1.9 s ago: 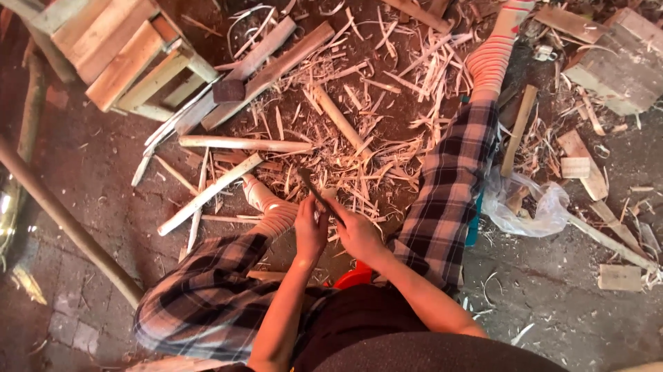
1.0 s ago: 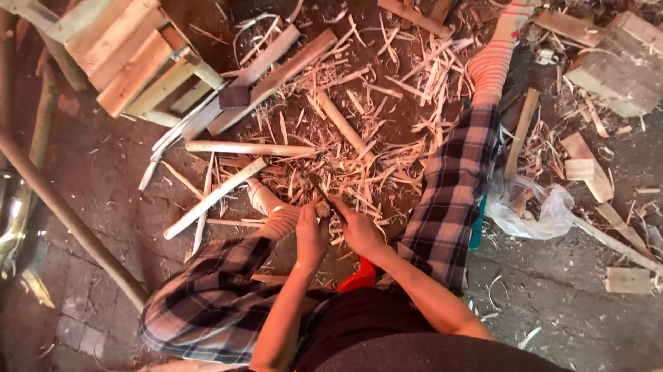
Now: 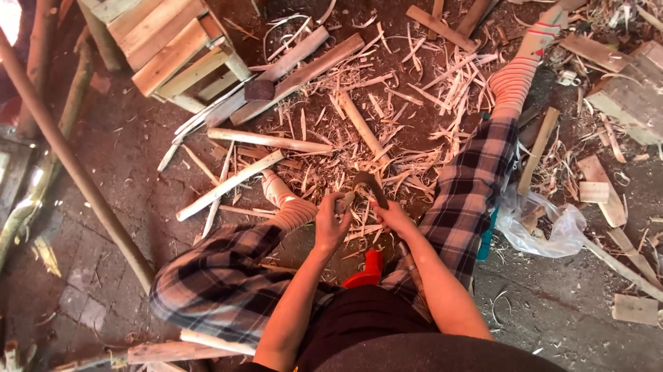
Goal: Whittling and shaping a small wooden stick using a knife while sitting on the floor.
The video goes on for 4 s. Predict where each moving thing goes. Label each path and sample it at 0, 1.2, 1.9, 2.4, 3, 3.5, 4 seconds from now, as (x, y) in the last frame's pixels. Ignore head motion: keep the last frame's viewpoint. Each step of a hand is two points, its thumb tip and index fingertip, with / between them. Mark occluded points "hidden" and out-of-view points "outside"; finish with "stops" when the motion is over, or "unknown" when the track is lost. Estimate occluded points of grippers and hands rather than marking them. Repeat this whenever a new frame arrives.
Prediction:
dark-bladed knife: (374, 190) (348, 191) (352, 193) stops
left hand: (346, 206)/(342, 194) (363, 202)/(357, 187) (360, 202)/(354, 189) stops
right hand: (376, 207)/(373, 206) (351, 212)/(355, 194) (357, 216)/(357, 194) stops

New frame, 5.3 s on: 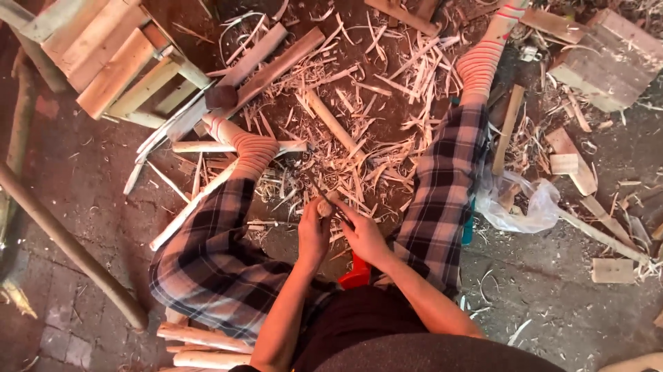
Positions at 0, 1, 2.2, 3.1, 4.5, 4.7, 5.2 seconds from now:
dark-bladed knife: (329, 203) (352, 198) (321, 202) stops
right hand: (342, 221)/(332, 196) (352, 213)/(348, 192) (338, 226)/(327, 200) stops

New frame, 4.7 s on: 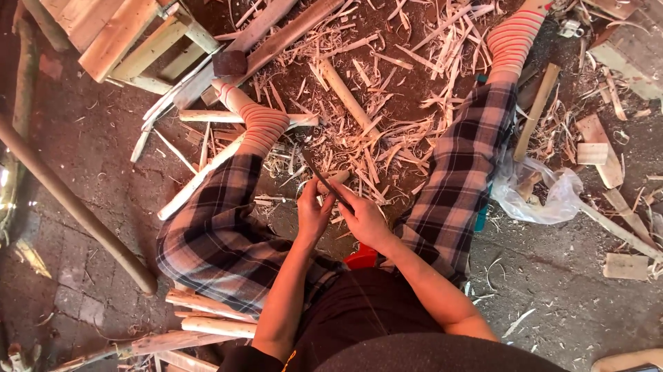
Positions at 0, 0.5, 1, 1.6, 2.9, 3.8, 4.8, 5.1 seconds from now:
dark-bladed knife: (326, 183) (329, 183) (328, 186) (332, 182) (338, 178) (332, 171) (341, 179) (337, 176)
short whittled wooden stick: (330, 183) (332, 181) (330, 187) (329, 178) (331, 174) (339, 171) (332, 174) (335, 177)

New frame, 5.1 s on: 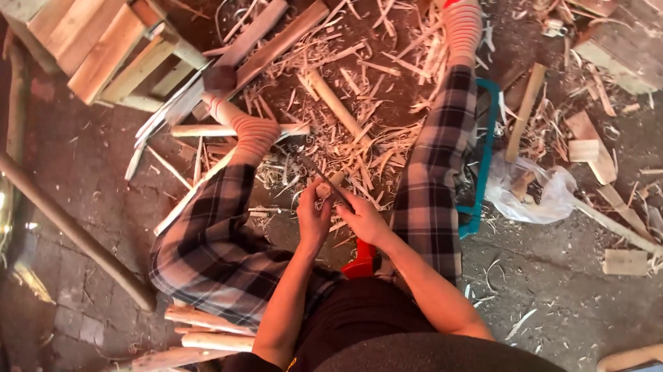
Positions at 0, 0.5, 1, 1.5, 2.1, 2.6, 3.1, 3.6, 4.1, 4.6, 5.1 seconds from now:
dark-bladed knife: (330, 185) (330, 191) (321, 188) (319, 187) (315, 187) (333, 183) (346, 189) (326, 192) (327, 195) (332, 198) (324, 192)
right hand: (337, 210)/(331, 192) (338, 210)/(329, 188) (338, 207)/(328, 183) (333, 214)/(322, 184) (331, 210)/(321, 182) (345, 207)/(335, 179) (345, 203)/(341, 184) (335, 215)/(326, 196) (332, 213)/(323, 190) (339, 211)/(331, 189) (336, 210)/(328, 185)

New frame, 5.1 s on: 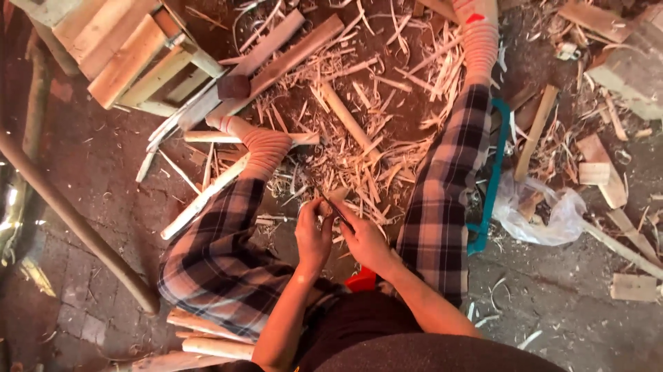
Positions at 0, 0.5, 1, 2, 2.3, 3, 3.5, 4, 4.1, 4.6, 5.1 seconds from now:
dark-bladed knife: (330, 204) (327, 199) (327, 202) (351, 201) (324, 208) (320, 200) (323, 201) (327, 196) (324, 200) (325, 203) (328, 192)
left hand: (335, 211)/(321, 197) (331, 209)/(320, 196) (331, 209)/(322, 197) (315, 205)/(301, 189) (322, 211)/(311, 195) (326, 213)/(316, 197) (328, 211)/(319, 194) (328, 206)/(322, 192) (327, 206)/(322, 192) (327, 208)/(319, 194) (326, 202)/(315, 185)
right hand: (341, 222)/(334, 197) (342, 219)/(336, 196) (341, 222)/(333, 201) (347, 214)/(346, 190) (332, 226)/(325, 204) (336, 224)/(326, 199) (339, 224)/(328, 197) (340, 218)/(329, 195) (340, 218)/(329, 193) stops

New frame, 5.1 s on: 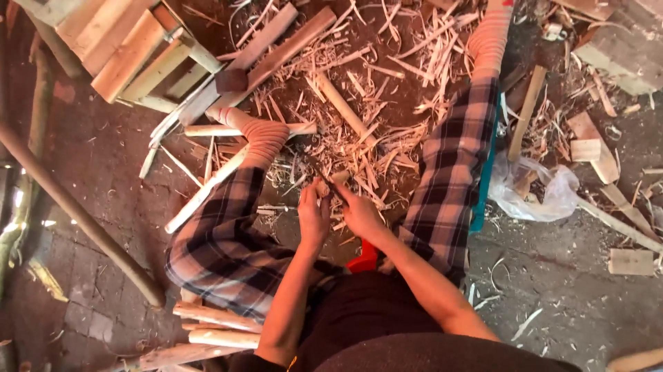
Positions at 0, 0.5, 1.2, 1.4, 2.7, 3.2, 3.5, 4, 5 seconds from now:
dark-bladed knife: (330, 186) (336, 188) (339, 186) (346, 181) (322, 192) (323, 191) (324, 189) (334, 188) (334, 182)
left hand: (329, 196)/(317, 179) (333, 195)/(324, 180) (340, 195)/(330, 183) (339, 191)/(332, 182) (333, 206)/(325, 186) (334, 203)/(327, 185) stops

